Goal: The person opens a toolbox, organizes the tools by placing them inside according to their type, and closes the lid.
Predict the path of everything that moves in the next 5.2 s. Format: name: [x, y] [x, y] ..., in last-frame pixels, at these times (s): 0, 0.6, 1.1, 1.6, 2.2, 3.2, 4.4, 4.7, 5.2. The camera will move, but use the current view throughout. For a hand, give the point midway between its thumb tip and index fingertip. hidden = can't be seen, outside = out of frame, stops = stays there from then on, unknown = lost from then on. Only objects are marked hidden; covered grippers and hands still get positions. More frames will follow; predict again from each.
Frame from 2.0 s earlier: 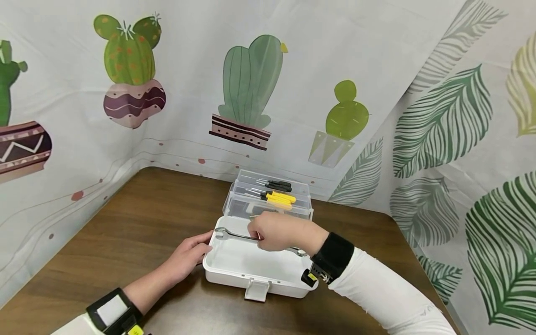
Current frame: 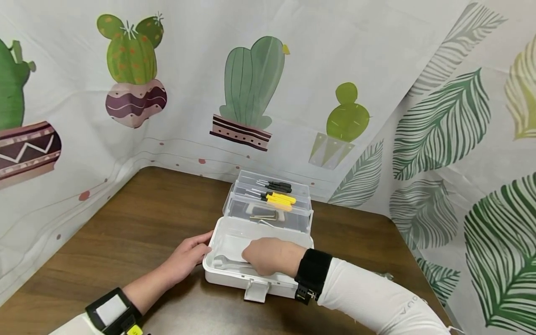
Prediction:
right hand: [253, 264] [250, 266] [248, 265] [274, 240] [346, 240] [364, 264] [360, 268] stops

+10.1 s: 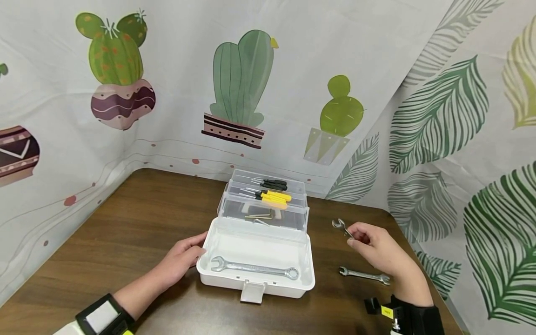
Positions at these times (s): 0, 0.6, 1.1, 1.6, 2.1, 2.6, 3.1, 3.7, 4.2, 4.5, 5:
medium silver open-end wrench: [355, 242] [344, 241] [329, 243] [312, 239] [288, 229] [266, 234] [259, 246] [255, 259] [255, 267] stops
right hand: [343, 240] [330, 241] [315, 243] [300, 239] [278, 230] [254, 235] [249, 247] [245, 260] [249, 267] stops

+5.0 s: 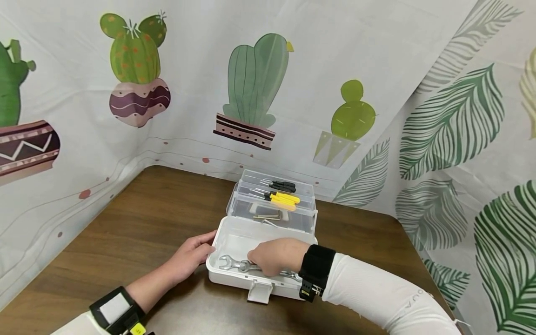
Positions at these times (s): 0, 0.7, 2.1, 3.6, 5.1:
right hand: [259, 268] [258, 268] [268, 242] [364, 261] [363, 275]

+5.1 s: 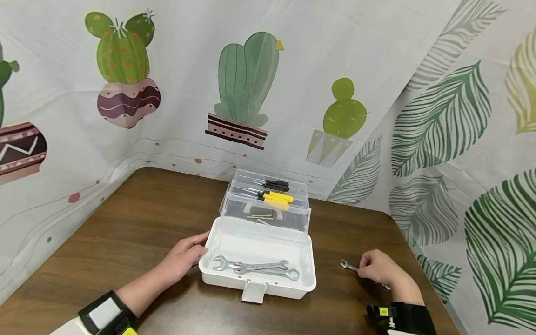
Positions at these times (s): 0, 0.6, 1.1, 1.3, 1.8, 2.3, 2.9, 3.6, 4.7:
small silver open-end wrench: [364, 274] [365, 275] [366, 277] [367, 278] [366, 278] [365, 276] [364, 272] [363, 268] [363, 258]
right hand: [357, 272] [358, 272] [359, 274] [359, 275] [358, 274] [356, 271] [354, 266] [354, 261] [354, 252]

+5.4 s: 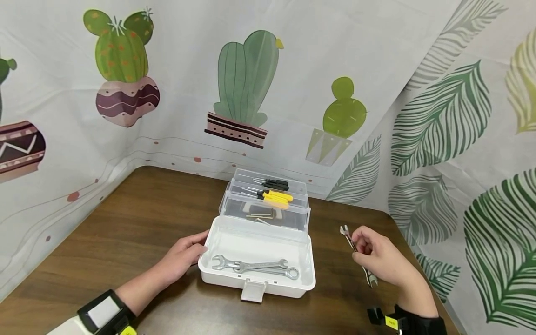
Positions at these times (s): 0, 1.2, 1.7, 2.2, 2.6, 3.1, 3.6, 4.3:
small silver open-end wrench: [358, 256] [345, 252] [325, 238] [286, 221] [266, 236] [256, 255] [255, 266] [256, 267]
right hand: [348, 250] [338, 248] [316, 232] [278, 218] [257, 233] [247, 253] [246, 266] [247, 267]

